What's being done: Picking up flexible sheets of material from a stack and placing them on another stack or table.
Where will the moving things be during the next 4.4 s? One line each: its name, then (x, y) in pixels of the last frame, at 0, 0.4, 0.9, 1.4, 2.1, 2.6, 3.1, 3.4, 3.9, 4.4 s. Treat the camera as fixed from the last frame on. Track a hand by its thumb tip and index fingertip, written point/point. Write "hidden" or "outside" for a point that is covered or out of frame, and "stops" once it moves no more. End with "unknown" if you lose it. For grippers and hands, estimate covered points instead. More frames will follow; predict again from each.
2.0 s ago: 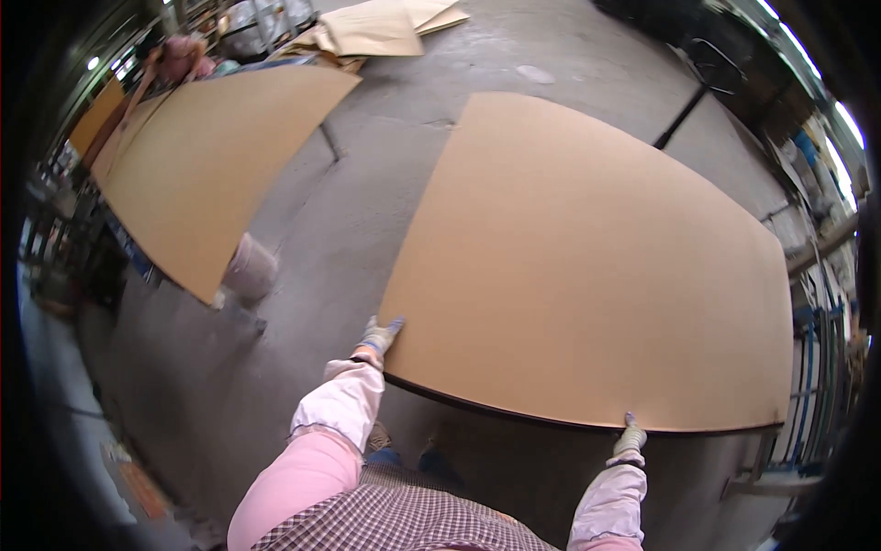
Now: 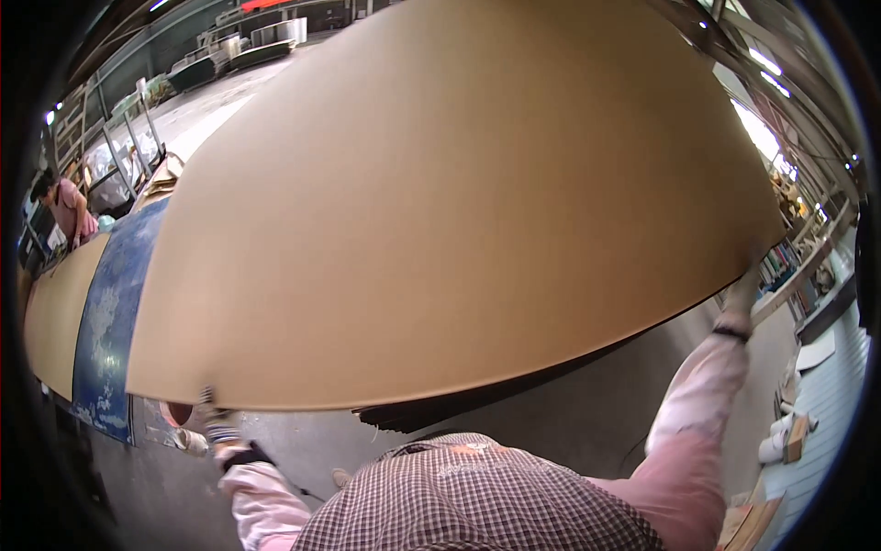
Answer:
large tan flexible sheet: (440, 207) (504, 213) (481, 248) (484, 247) (549, 260) (478, 266) (476, 399) stops
large tan flexible sheet: (58, 314) (58, 314) (58, 314) (58, 314) (58, 314) (58, 314) (102, 321) (104, 262) (283, 286) (496, 241)
left hand: (208, 397)/(214, 391) (340, 371)/(343, 367) (358, 406)/(354, 405) (359, 409)/(355, 417) (373, 382)/(360, 382) (296, 416)/(278, 434) (183, 400)/(188, 394) (80, 302)/(87, 288) (121, 445)/(122, 434) (321, 376)/(319, 370)
right hand: (752, 241)/(734, 231) (600, 309)/(600, 310) (569, 349)/(572, 353) (573, 349)/(577, 351) (582, 349)/(588, 363) (585, 356)/(587, 358) (390, 436)/(393, 433) (111, 246)/(111, 230) (759, 118)/(758, 91) (592, 319)/(599, 309)

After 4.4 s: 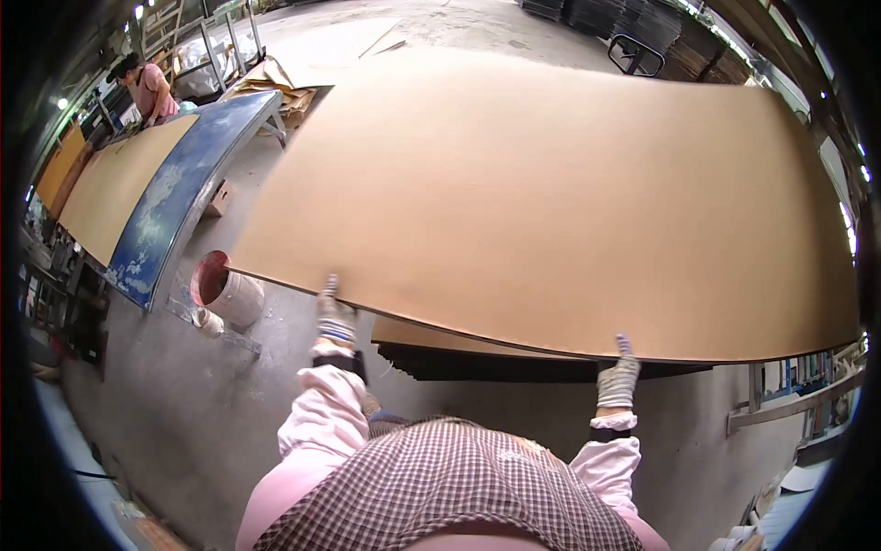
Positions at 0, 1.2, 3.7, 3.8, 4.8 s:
large tan flexible sheet: (537, 207) (537, 234) (486, 362) (486, 362) hidden
large tan flexible sheet: (117, 186) (117, 186) (449, 182) (486, 194) (550, 242)
left hand: (339, 282)/(341, 277) (373, 316)/(369, 311) (275, 294)/(278, 284) (319, 303)/(322, 293) (388, 331)/(385, 331)
right hand: (619, 341)/(630, 335) (607, 370)/(608, 373) (707, 292)/(700, 274) (626, 321)/(616, 311) (600, 355)/(600, 356)

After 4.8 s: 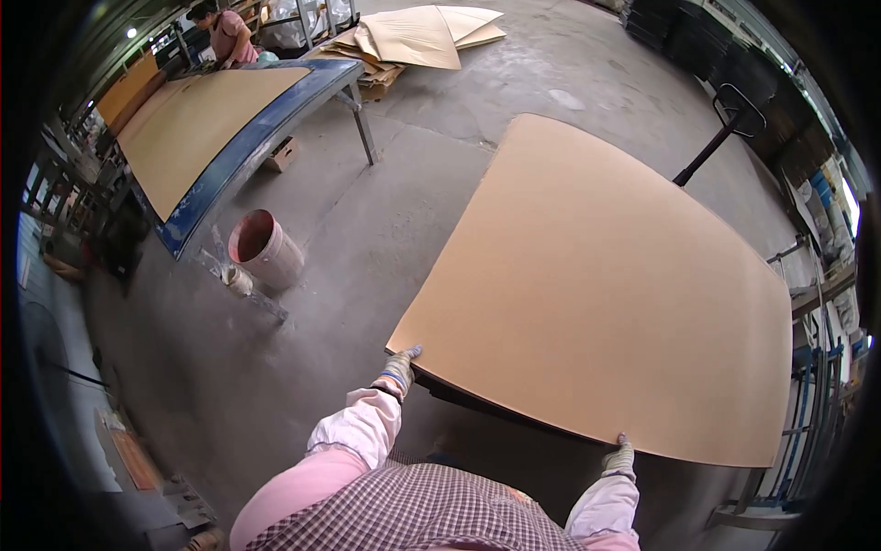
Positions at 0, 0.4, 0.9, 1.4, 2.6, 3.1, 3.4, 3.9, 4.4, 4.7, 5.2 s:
large tan flexible sheet: (613, 296) (608, 294) (586, 265) (586, 265) (586, 265) hidden hidden hidden hidden hidden hidden
large tan flexible sheet: (200, 127) (200, 127) (200, 127) (217, 164) (412, 158) (589, 263) (585, 273) (610, 293) (575, 273) stops
left hand: (417, 349)/(415, 347) (410, 332)/(375, 329) (408, 323)/(377, 313) (240, 284)/(245, 290) (202, 235)/(213, 231) (465, 347)/(469, 333) (371, 305)/(384, 303) (400, 326)/(397, 324) (409, 330)/(389, 318) (428, 333)/(395, 307) (257, 330)/(265, 344)
right hand: (623, 432)/(622, 431) (628, 440)/(628, 438) (621, 418)/(623, 420) (471, 394)/(478, 390) unknown

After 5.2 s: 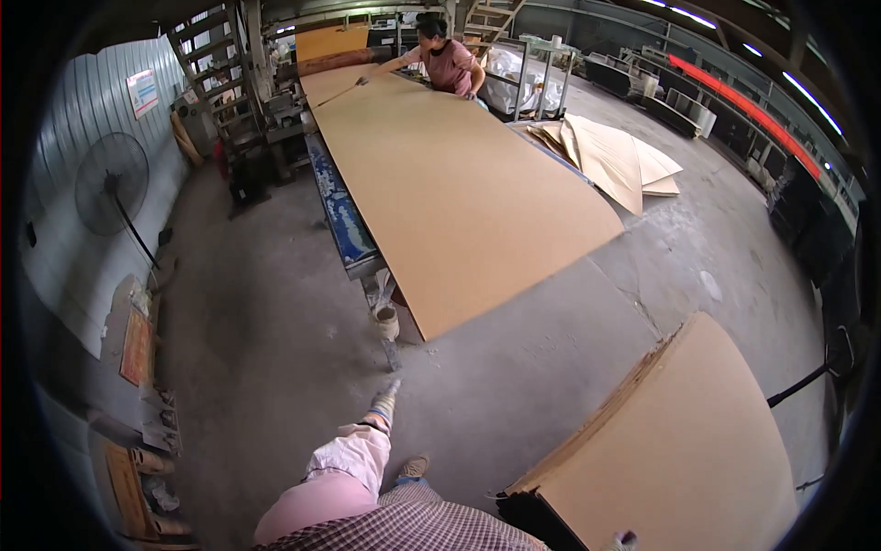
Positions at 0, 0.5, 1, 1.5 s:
large tan flexible sheet: (447, 186) (495, 194) (533, 204) (728, 484)
left hand: (396, 382)/(389, 393) (524, 320)/(531, 320) (431, 219)/(440, 218) (535, 414)/(546, 417)
right hand: (616, 531)/(625, 531) (521, 425)/(524, 423) (770, 363)/(771, 345) unknown

